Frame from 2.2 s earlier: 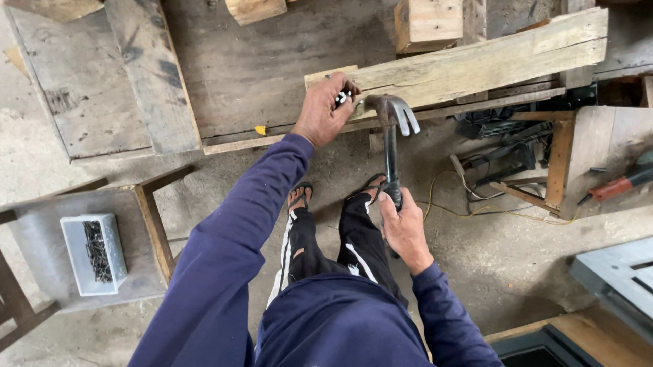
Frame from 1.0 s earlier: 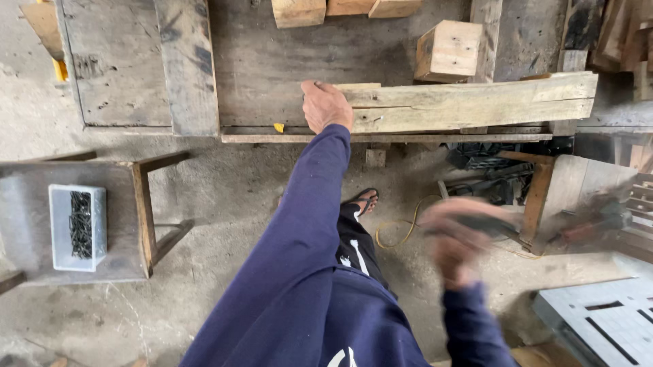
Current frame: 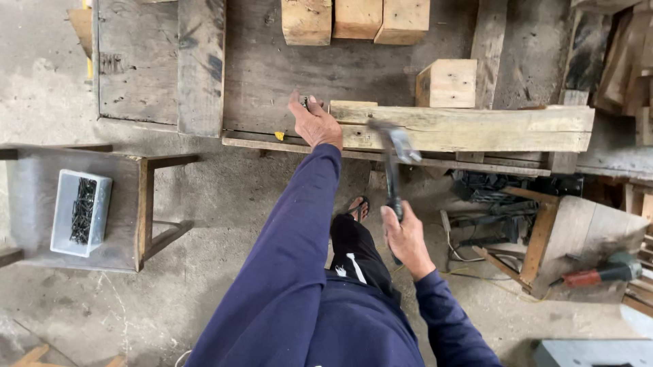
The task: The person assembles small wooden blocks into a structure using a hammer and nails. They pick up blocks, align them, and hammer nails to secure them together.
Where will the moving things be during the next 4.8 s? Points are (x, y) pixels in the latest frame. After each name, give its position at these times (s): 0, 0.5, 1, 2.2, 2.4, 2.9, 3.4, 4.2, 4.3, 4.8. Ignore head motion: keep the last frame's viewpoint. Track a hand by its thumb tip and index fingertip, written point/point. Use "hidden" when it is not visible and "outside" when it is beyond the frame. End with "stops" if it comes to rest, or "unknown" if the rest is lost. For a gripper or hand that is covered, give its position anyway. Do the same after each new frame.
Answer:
claw hammer with black handle: (392, 173) (396, 176) (399, 176) (433, 154) (423, 162) (458, 194) (495, 182) (394, 162) (375, 152) (385, 180)
pale plank with end blocks: (461, 129) (466, 133) (466, 133) (455, 135) (461, 137) (444, 140) (441, 138) (453, 133) (452, 120) (452, 126)
handful of nails: (307, 103) (317, 136) (326, 140) hidden hidden hidden hidden hidden hidden (306, 157)
left hand: (311, 99)/(304, 96) (307, 116)/(306, 120) (329, 118)/(336, 118) (324, 106)/(322, 99) (306, 115)/(309, 125) (301, 114)/(304, 123) (298, 118)/(301, 125) (303, 112)/(302, 118) (306, 112)/(305, 114) (303, 140)/(311, 135)
right hand: (386, 207)/(389, 212) (394, 211)/(396, 217) (394, 213)/(396, 222) (418, 210)/(418, 207) (406, 200)/(411, 199) (457, 207)/(432, 186) (412, 179)/(418, 171) (390, 189)/(391, 195) (385, 197)/(387, 205) (378, 218)/(381, 223)

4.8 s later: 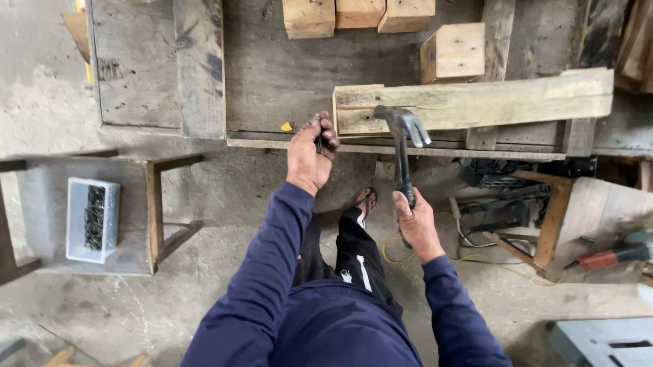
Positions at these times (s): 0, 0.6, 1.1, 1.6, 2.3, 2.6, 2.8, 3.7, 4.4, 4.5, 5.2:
claw hammer with black handle: (402, 158) (385, 167) (386, 167) (384, 166) (394, 169) (379, 162) (497, 233) (447, 126) (384, 153) (407, 152) (626, 87)
pale plank with end blocks: (473, 105) (473, 105) (473, 105) (473, 105) (473, 105) (460, 93) (459, 93) (453, 87) (480, 91) (493, 94) (515, 93)
handful of nails: (321, 141) (329, 145) (325, 107) (339, 116) (305, 110) hidden hidden hidden hidden hidden hidden
left hand: (317, 123)/(325, 117) (329, 126)/(329, 126) (344, 110)/(339, 105) (349, 114)/(348, 107) (330, 128)/(318, 86) (339, 136)/(333, 73) (339, 137)/(332, 76) (339, 137)/(329, 73) (340, 141)/(326, 79) (343, 136)/(326, 86) (445, 105)/(435, 125)
right hand: (398, 196)/(400, 202) (376, 200)/(375, 208) (375, 201)/(373, 210) (376, 203)/(378, 209) (379, 217)/(383, 222) (382, 210)/(382, 216) (459, 251)/(437, 221) (439, 195)/(424, 195) (383, 199)/(377, 209) (408, 197)/(401, 204) (618, 104)/(635, 92)

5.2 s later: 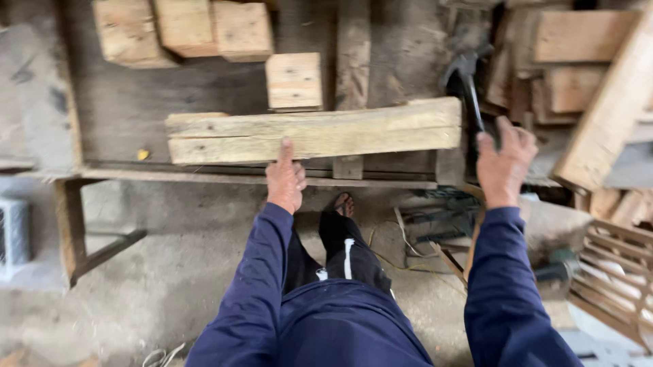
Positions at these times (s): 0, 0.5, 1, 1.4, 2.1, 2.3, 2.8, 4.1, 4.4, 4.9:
pale plank with end blocks: (316, 135) (315, 105) (311, 101) (297, 151) (300, 156) (295, 155) (299, 152) (309, 153) (310, 159) (307, 160)
wooden block: (294, 82) (294, 82) (314, 154) (317, 136) (311, 132) (305, 130) (310, 180) (309, 178) (311, 137) (322, 139)
left hand: (285, 137)/(287, 156) (279, 111)/(290, 125) (267, 120)/(276, 135) (277, 160)/(282, 170) (280, 167)/(282, 166) (256, 165)/(255, 166) (252, 160)/(258, 168) (264, 171)/(272, 170) (264, 176)/(268, 176) (256, 165)/(260, 167)
right hand: (476, 129)/(492, 116) (321, 153)/(341, 114) (322, 169)/(339, 119) (314, 179)/(322, 146) (307, 174)/(327, 134) (311, 168)/(318, 127) (296, 193)/(349, 164) (314, 184)/(333, 134) (312, 184)/(325, 139) (323, 182)/(332, 134)

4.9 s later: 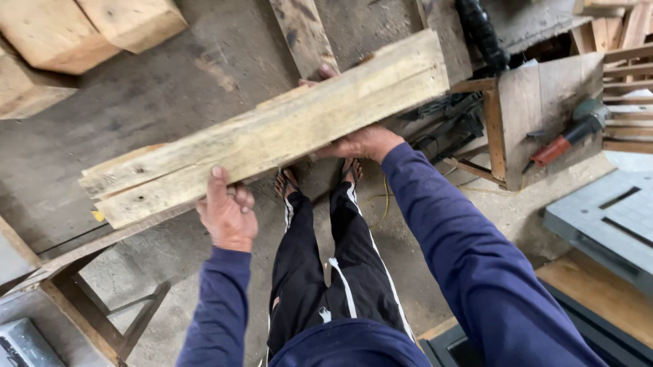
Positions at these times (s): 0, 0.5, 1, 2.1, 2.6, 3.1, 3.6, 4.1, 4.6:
claw hammer with black handle: (477, 25) (477, 25) (477, 25) (477, 25) (477, 25) outside (419, 180) (378, 162) (375, 155)
pale plank with end blocks: (278, 133) (284, 124) (271, 107) (280, 116) stops
wooden block: (284, 101) (270, 89) (259, 64) (276, 79) stops
handful of nails: hidden hidden hidden (321, 269) (337, 238) (276, 167) (270, 88) (275, 91) (271, 86)
left hand: (219, 166)/(225, 167) (236, 166)/(243, 171) (269, 148)/(224, 86) (305, 258)/(306, 245) (323, 220)/(323, 216) (256, 143)/(264, 150) (282, 79)/(273, 91) (288, 82)/(273, 96) (288, 84)/(272, 98)
right hand: (307, 152)/(292, 89) (298, 150)/(294, 80) (301, 132)/(286, 90) (376, 262)/(370, 246) (481, 83)/(484, 67) (466, 27)/(485, 3) (444, 177)/(455, 151) (425, 150)/(436, 125) (420, 150)/(434, 126)

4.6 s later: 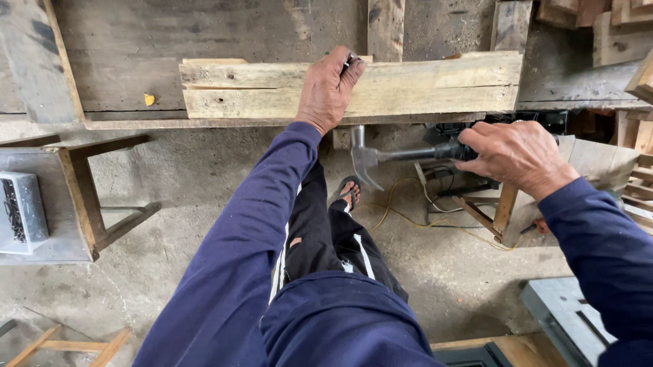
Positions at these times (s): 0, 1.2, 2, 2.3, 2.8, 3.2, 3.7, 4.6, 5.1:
claw hammer with black handle: (413, 154) (393, 146) (396, 150) outside (480, 128) (385, 141) (390, 162) (479, 167) (485, 137)
handful of nails: (350, 62) (341, 74) (308, 59) (307, 57) (310, 38) (295, 79) (320, 98) (273, 41) (271, 47)
left hand: (365, 64)/(346, 72) (366, 82)/(364, 70) (312, 48)/(316, 52) (311, 49)/(317, 48) (326, 38)/(331, 42) (318, 76)/(319, 71) (337, 93)/(338, 87) (278, 33)/(281, 34) (277, 34)/(277, 37)
right hand: (454, 166)/(474, 150) (395, 189)/(389, 196) (399, 181)/(392, 193) (563, 256)/(521, 226) (425, 188)/(414, 177) (386, 183)/(385, 192) (384, 206)/(380, 207) (468, 255)/(443, 232) (477, 222)/(453, 211)

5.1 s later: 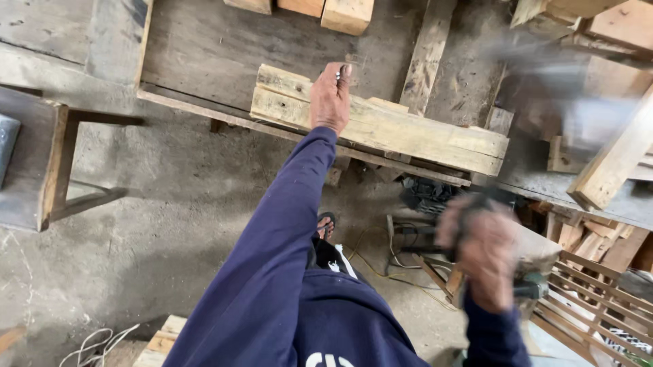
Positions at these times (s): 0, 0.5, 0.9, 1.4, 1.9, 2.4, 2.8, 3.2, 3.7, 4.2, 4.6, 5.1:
claw hammer with black handle: (505, 173) (409, 179) (443, 132) (517, 108) stops
pale plank with end blocks: (379, 126) (379, 126) (379, 126) (379, 126) (377, 137) (324, 122) outside outside outside outside outside outside
wooden block: (388, 105) (388, 105) (388, 105) (388, 105) (381, 116) (368, 95) outside outside outside outside outside outside
handful of nails: (340, 75) (340, 68) (350, 79) (351, 88) hidden hidden hidden hidden hidden hidden hidden hidden
left hand: (349, 68)/(346, 70) (348, 65)/(346, 66) (358, 79)/(352, 81) (354, 85)/(346, 85) (339, 156)/(346, 158) (316, 162)/(335, 169) (207, 82)/(228, 96) (170, 72)/(191, 88) outside outside outside outside
right hand: (483, 237)/(465, 228) (404, 218)/(396, 224) (438, 175)/(444, 174) (533, 131)/(541, 122) (419, 141)/(426, 124) (419, 127)/(412, 132) outside outside outside outside outside outside

